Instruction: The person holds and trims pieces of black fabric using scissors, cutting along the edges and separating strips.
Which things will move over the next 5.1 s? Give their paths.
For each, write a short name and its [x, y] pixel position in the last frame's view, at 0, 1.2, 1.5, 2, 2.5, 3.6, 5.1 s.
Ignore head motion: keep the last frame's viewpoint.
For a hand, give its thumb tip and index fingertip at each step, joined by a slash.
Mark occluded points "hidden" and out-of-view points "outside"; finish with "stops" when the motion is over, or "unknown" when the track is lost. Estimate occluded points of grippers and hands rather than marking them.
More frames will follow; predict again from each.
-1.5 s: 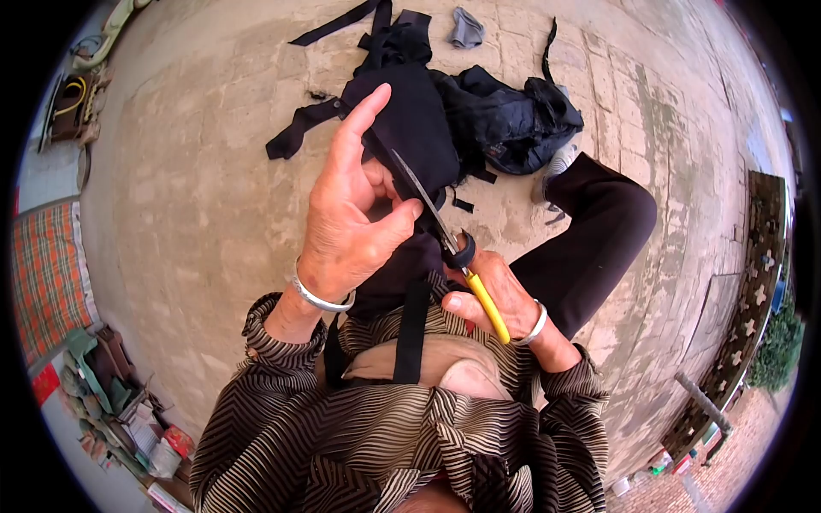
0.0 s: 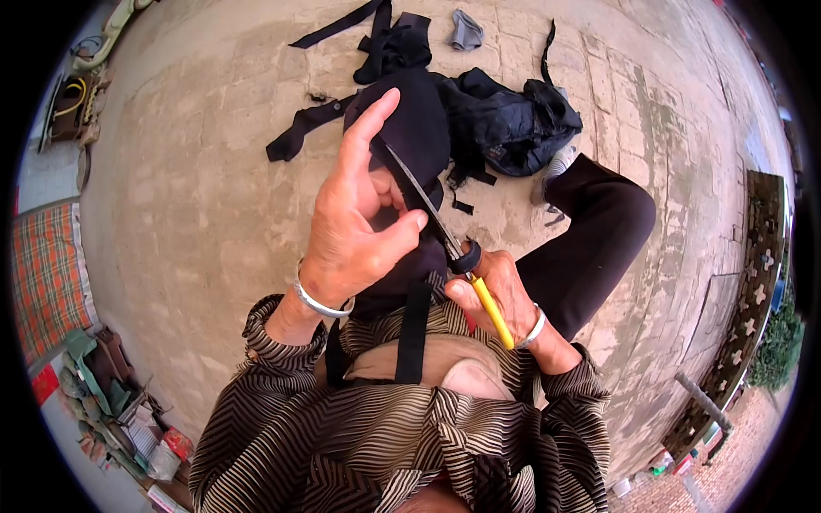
scissors with yellow and red handles: [457, 251] [457, 248] [458, 249] [454, 242] [463, 250] [489, 267] [441, 206]
long wide black fabric strip: [410, 137] [416, 143] [413, 147] [409, 148] [414, 151] [413, 149] [358, 152]
left hand: [422, 213]/[387, 93] [416, 202]/[389, 92] [419, 207]/[392, 97] [423, 211]/[374, 84] [396, 202]/[374, 99] [327, 82]/[354, 66] [299, 114]/[310, 117]
right hand: [437, 291]/[460, 276] [435, 297]/[448, 262] [439, 296]/[464, 276] [431, 315]/[444, 233] [459, 289]/[470, 290] [486, 325]/[505, 299] [437, 248]/[464, 198]

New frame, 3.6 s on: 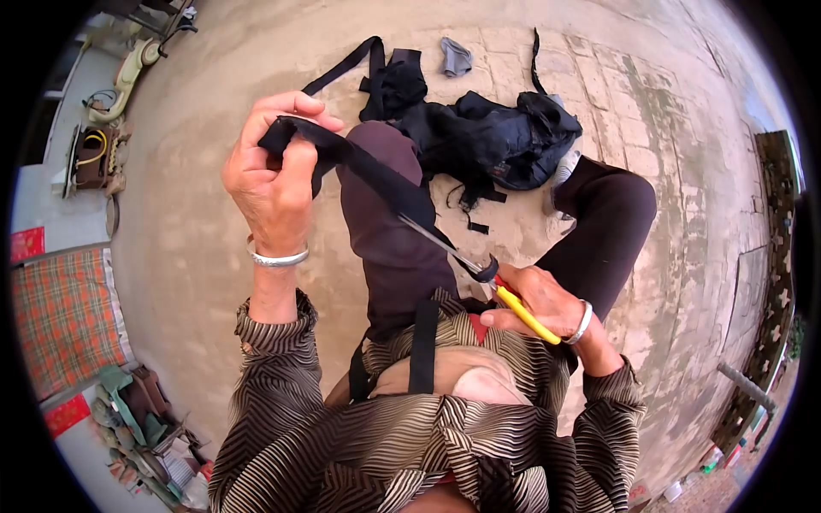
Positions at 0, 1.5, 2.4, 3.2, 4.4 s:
scissors with yellow and red handles: [480, 272] [427, 222] [462, 188] [460, 212] [441, 201]
long wide black fabric strip: [375, 173] [344, 183] [335, 180] [349, 177] [355, 175]
left hand: [301, 133]/[318, 117] [293, 158]/[302, 160] [288, 150]/[297, 152] [322, 141]/[326, 147] [324, 138]/[340, 132]
right hand: [480, 325]/[503, 301] [428, 259]/[447, 211] [451, 225]/[473, 183] [450, 246]/[471, 213] [427, 233]/[468, 218]

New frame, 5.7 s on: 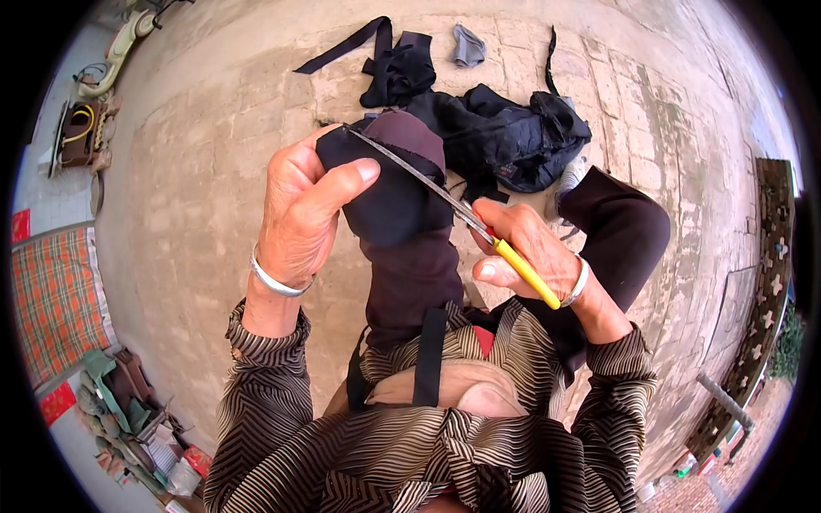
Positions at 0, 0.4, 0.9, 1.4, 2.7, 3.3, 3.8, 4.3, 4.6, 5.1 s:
long wide black fabric strip: [390, 200] [391, 201] [393, 202] [390, 199] [390, 197] [385, 202] [392, 201] [393, 201] [392, 201] [400, 184]
left hand: [370, 166]/[381, 144] [370, 164]/[382, 139] [375, 170]/[381, 161] [360, 163]/[378, 148] [355, 144]/[372, 134] [357, 155]/[375, 160] [365, 157]/[383, 157] [367, 156]/[387, 154] [368, 155]/[386, 151] [385, 147]/[378, 116]
right hand: [459, 280]/[492, 240] [461, 276]/[498, 244] [456, 279]/[483, 229] [461, 267]/[499, 242] [478, 289]/[490, 240] [457, 281]/[489, 238] [477, 293]/[486, 248] [457, 278]/[484, 233] [455, 271]/[498, 245] [455, 260]/[489, 248]

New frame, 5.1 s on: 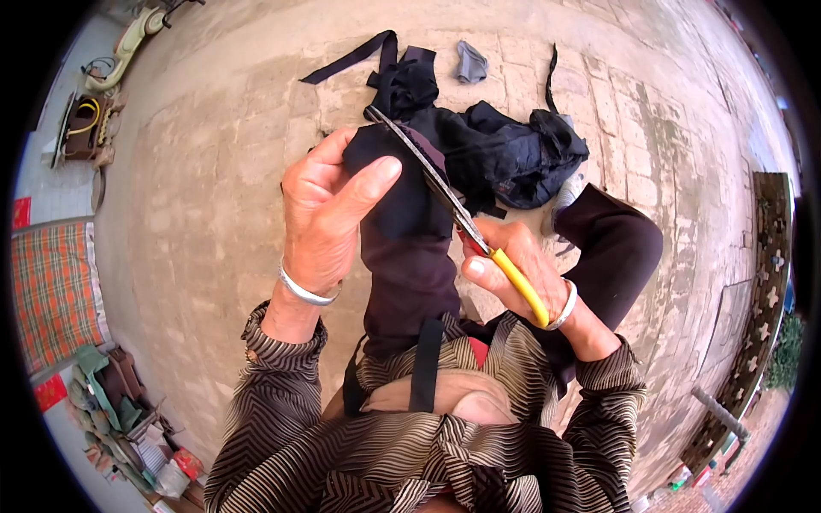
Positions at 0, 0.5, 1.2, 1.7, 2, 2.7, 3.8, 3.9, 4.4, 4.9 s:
scissors with yellow and red handles: [470, 228] [468, 228] [468, 235] [463, 234] [465, 237] [464, 241] [488, 190] [516, 179] [501, 232] [505, 215]
long wide black fabric strip: [405, 199] [408, 215] [406, 222] [402, 226] [405, 229] [410, 238] [390, 231] [371, 218] [338, 221] [320, 227]
left hand: [393, 164]/[387, 134] [404, 168]/[409, 155] [398, 180]/[406, 167] [386, 181]/[399, 178] [392, 180]/[403, 185] [401, 198]/[392, 216] [347, 192]/[358, 195] [306, 182]/[318, 179] [232, 210]/[241, 204] [168, 245]/[171, 241]
right hand: [454, 271]/[486, 262] [454, 301]/[473, 253] [443, 284]/[482, 257] [446, 302]/[458, 249] [441, 288]/[473, 254] [439, 300]/[470, 252] [464, 229]/[488, 228] [489, 211]/[507, 215] [495, 251]/[502, 250] [487, 235]/[488, 237]

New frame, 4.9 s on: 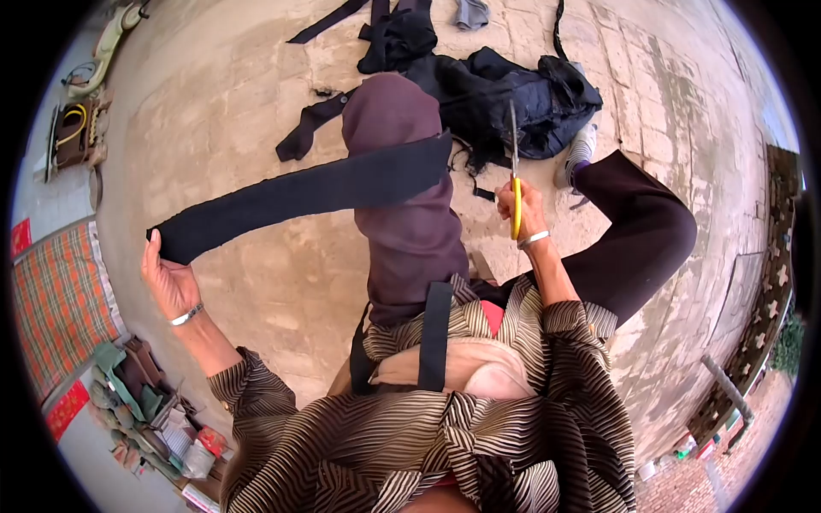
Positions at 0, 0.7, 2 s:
scissors with yellow and red handles: [516, 167] [495, 116] [672, 233]
long wide black fabric strip: [310, 191] [326, 190] [580, 229]
left hand: [151, 236]/[155, 231] [170, 231]/[175, 228] [539, 193]/[551, 171]
right hand: [497, 189]/[498, 190] [467, 150]/[474, 139] [636, 238]/[648, 236]

